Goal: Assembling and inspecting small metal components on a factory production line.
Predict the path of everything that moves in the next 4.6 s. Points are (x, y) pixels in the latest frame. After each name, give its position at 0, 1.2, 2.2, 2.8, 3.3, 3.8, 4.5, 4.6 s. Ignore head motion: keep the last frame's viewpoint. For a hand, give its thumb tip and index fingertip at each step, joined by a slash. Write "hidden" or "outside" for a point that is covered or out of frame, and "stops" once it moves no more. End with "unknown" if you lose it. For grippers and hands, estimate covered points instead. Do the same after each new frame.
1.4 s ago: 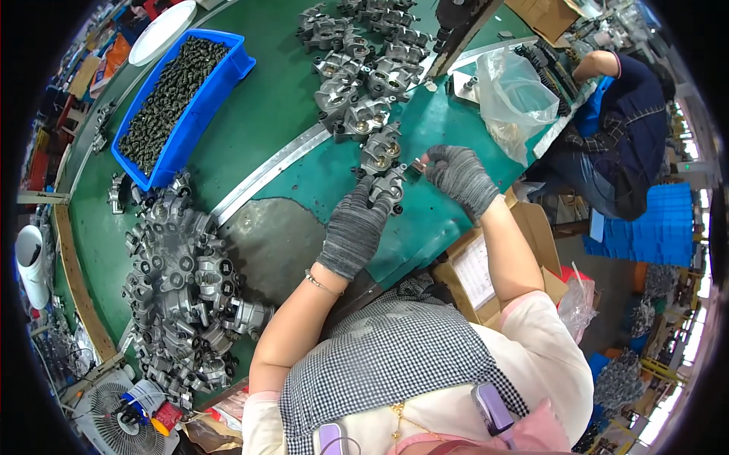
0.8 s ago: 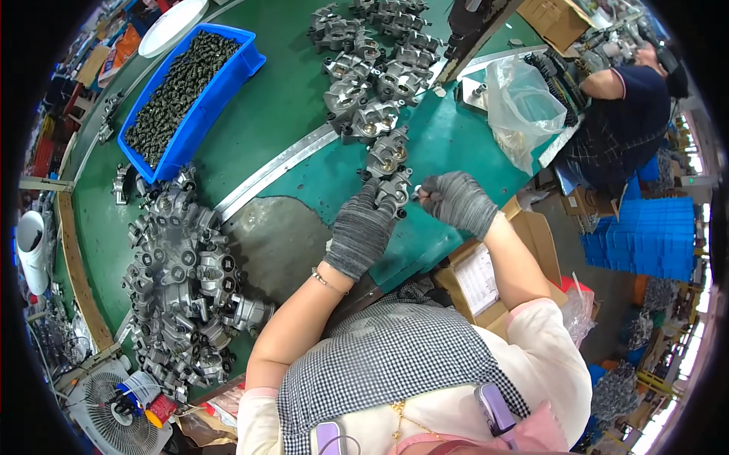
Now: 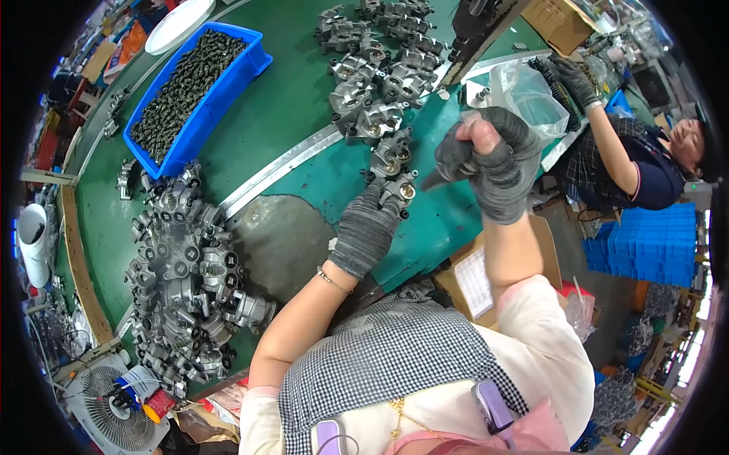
metal rod tool with wrapped handle: (447, 168) (459, 190) stops
white paper sheet: (475, 282) (475, 282) hidden hidden hidden (490, 256) (550, 279) (571, 300)
left hand: (391, 218)/(392, 200) (367, 144)/(350, 125) (394, 176)/(369, 109) (457, 271)/(468, 211) (445, 275)/(440, 212) (438, 289)/(465, 250) (466, 285)/(474, 267) (445, 243)/(459, 235)
right hand: (451, 140)/(439, 148) (372, 208)/(373, 159) (412, 55)/(411, 42) (452, 60)/(457, 46) (418, 71)/(416, 62) (479, 235)/(477, 232) (504, 257)/(503, 253) (458, 245)/(459, 234)

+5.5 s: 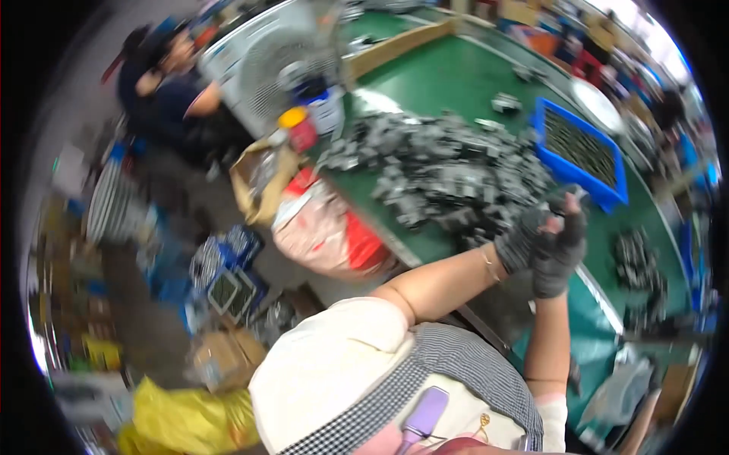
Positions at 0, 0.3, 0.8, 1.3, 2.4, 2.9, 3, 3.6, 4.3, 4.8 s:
grey metal caliper casting: hidden hidden (476, 254) (476, 254) (476, 254) (478, 255) (478, 256) (511, 280) (563, 324) (568, 324)
left hand: (523, 217)/(553, 209) (416, 150)/(440, 140) (233, 168)/(222, 170) (263, 156)/(263, 150) (270, 202)/(268, 199) (456, 266)/(469, 250) (475, 272)/(489, 248) (499, 286)/(526, 273) (547, 333)/(575, 312) (550, 329)/(565, 322)
right hand: (540, 218)/(558, 196) (429, 156)/(425, 134) (513, 189)/(517, 168) (545, 332)/(549, 325) (483, 281)/(487, 266) (585, 348)/(592, 344) (591, 380)/(597, 379) (508, 417)/(510, 418) (567, 348)/(565, 350) (566, 356)/(572, 355)

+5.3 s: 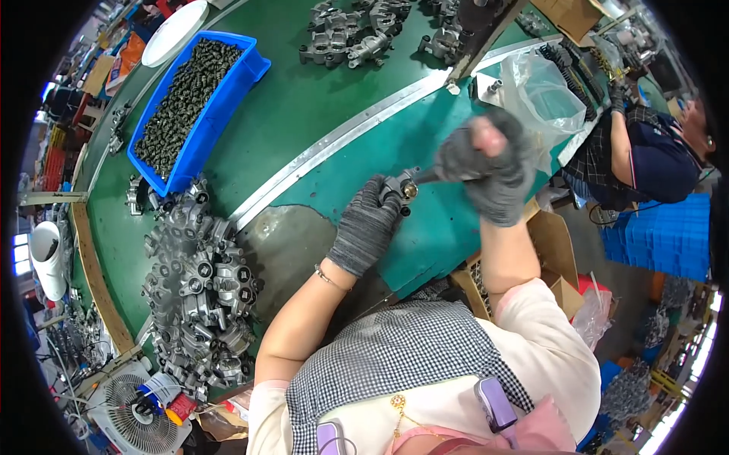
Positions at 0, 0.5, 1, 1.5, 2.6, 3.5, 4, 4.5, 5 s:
metal rod tool with wrapped handle: (447, 171) (436, 169) (403, 178) hidden hidden (461, 171) (426, 162) (507, 177) hidden
grey metal caliper casting: (399, 191) (395, 187) (385, 191) (403, 133) stops
grey metal caliper casting: hidden hidden hidden hidden (411, 215) (419, 200) (414, 186) (403, 169) (394, 163)
grey metal caliper casting: hidden hidden hidden hidden (308, 246) (308, 246) (308, 246) (308, 246) (306, 219)
pair of shiny metal pistons: (409, 190) (407, 190) (403, 165) (399, 136) (399, 136) (399, 136) (399, 136) hidden hidden
pair of shiny metal pistons: hidden hidden hidden hidden hidden (424, 193) (415, 182) (404, 169) (393, 155)
left hand: (394, 211)/(392, 192) (395, 204)/(391, 186) (395, 200)/(387, 166) (267, 272)/(242, 240) (377, 219)/(356, 192) (408, 220)/(414, 199) (404, 209)/(408, 181) (386, 177)/(379, 150) (330, 221)/(319, 211)
right hand: (472, 140)/(469, 139) (456, 145)/(448, 144) (401, 156)/(405, 155) (551, 229)/(549, 229) (514, 231)/(516, 231) (449, 135)/(446, 135) (435, 142)/(434, 141) (563, 159)/(542, 155) (521, 217)/(524, 219)

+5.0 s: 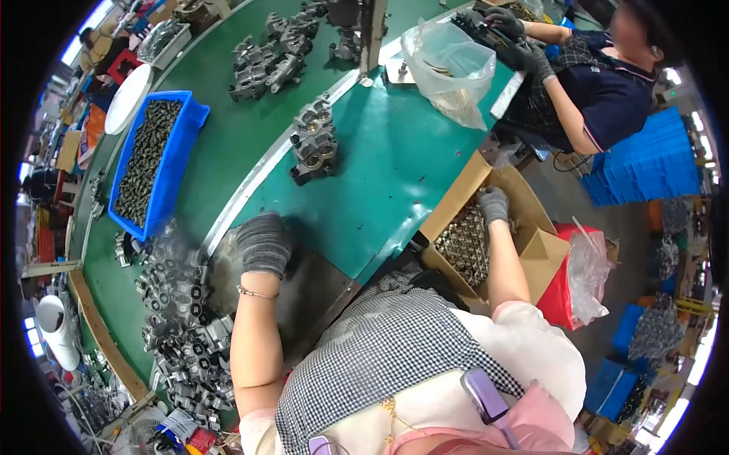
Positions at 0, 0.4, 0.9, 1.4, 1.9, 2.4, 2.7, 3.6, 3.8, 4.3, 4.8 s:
metal rod tool with wrapped handle: hidden hidden hidden (371, 151) (355, 147) (333, 171) (437, 147) hidden hidden hidden (331, 177)
grey metal caliper casting: (262, 231) (332, 202) (341, 186) (346, 183) (343, 182) (345, 188) (319, 166) (325, 138) stops
grey metal caliper casting: hidden hidden hidden hidden hidden hidden hidden (298, 246) (310, 231) (334, 201) (336, 202)
pair of shiny metal pistons: hidden hidden (436, 169) (362, 179) (356, 180) hidden hidden (332, 171) (332, 171) (332, 171) hidden
left hand: (288, 231)/(278, 224) (338, 222)/(321, 199) (349, 204)/(331, 173) (351, 211)/(353, 183) (351, 208)/(352, 184) (349, 204)/(336, 170) (335, 201)/(321, 179) (311, 253)/(299, 233) (324, 245)/(299, 222) (351, 218)/(329, 188) (352, 218)/(345, 198)
right hand: (484, 187)/(489, 188) (472, 179)/(472, 175) (444, 168)/(438, 160) (349, 150)/(351, 151) (336, 116)/(337, 123) (317, 139)/(321, 145) (473, 109)/(463, 112) (484, 224)/(485, 218) (491, 216)/(494, 212) (353, 201)/(364, 196) (314, 140)/(312, 145)

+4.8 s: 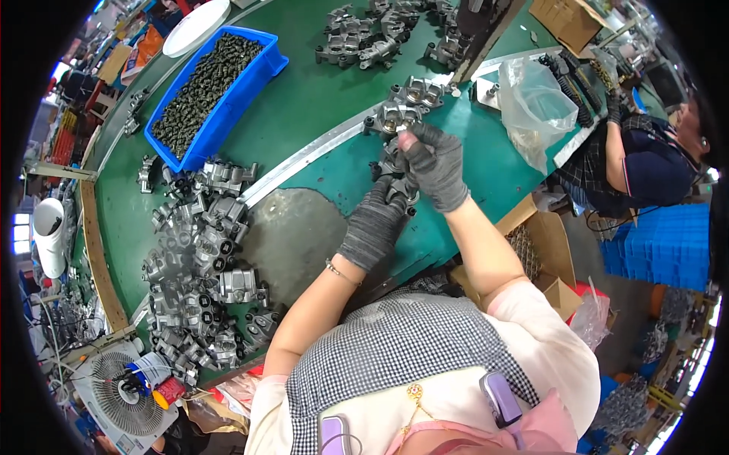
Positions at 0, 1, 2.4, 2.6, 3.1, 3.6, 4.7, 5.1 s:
metal rod tool with wrapped handle: (411, 168) hidden hidden (459, 183) (455, 163) (413, 191) hidden hidden
grey metal caliper casting: (402, 193) (345, 89) stops
grey metal caliper casting: (238, 286) (241, 287) (410, 197) (410, 195) (410, 193) (403, 205) (383, 123) (383, 123)
pair of shiny metal pistons: hidden hidden (421, 193) (419, 195) (418, 191) hidden hidden (388, 127)
left hand: (403, 212)/(402, 191) (251, 279)/(217, 262) (399, 224)/(396, 197) (407, 221)/(414, 201) (407, 218)/(410, 199) (413, 219)/(408, 180) (271, 175)/(253, 160) (277, 219)/(256, 188)
right hand: (408, 128)/(400, 131) (551, 223)/(550, 225) (417, 207)/(428, 200) (443, 166)/(443, 162) (471, 134)/(456, 135) (413, 153)/(406, 153) (563, 202)/(558, 206) (515, 241)/(517, 239)

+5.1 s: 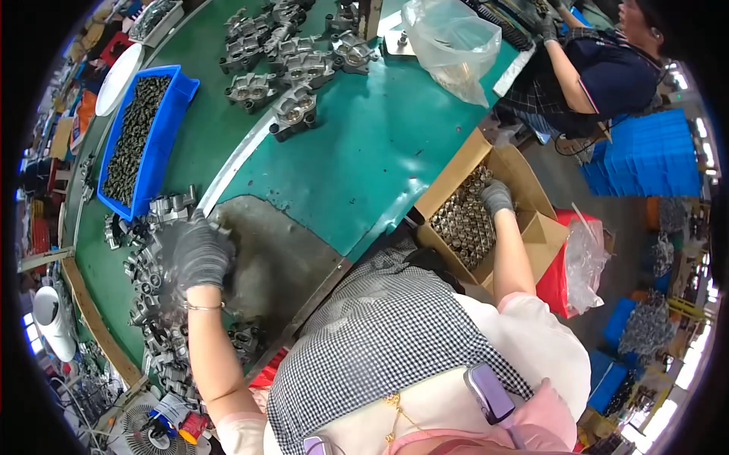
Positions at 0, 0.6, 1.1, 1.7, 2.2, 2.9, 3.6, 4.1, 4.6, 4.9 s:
metal rod tool with wrapped handle: hidden hidden hidden (333, 129) (337, 121) hidden hidden hidden (376, 116) (349, 117)
grey metal caliper casting: (211, 241) (344, 172) (345, 164) (351, 160) (335, 134) (320, 126) stops
grey metal caliper casting: (173, 207) (173, 207) (173, 207) (173, 207) (173, 207) (186, 194) (310, 204) (350, 157) stops
pair of shiny metal pistons: hidden hidden (356, 154) hidden hidden (330, 129) (330, 129) (330, 129) hidden hidden
pair of shiny metal pistons: hidden hidden hidden hidden hidden hidden hidden (406, 158) (355, 149) (358, 154)
left hand: (228, 234)/(202, 211) (343, 197)/(326, 158) (342, 184)/(339, 156) (346, 177)/(348, 162) (338, 153)/(317, 120) (188, 176)/(176, 176) (328, 221)/(295, 191) (352, 181)/(334, 144) (351, 177)/(350, 157) (353, 178)/(350, 161)
right hand: (485, 188)/(487, 186) (488, 166)/(489, 161) (352, 151)/(356, 146) (322, 95)/(324, 96) (356, 73)/(355, 90) (493, 179)/(494, 180) (486, 172)/(486, 170) (415, 156)/(413, 153) (348, 84)/(348, 88) (332, 84)/(334, 91)

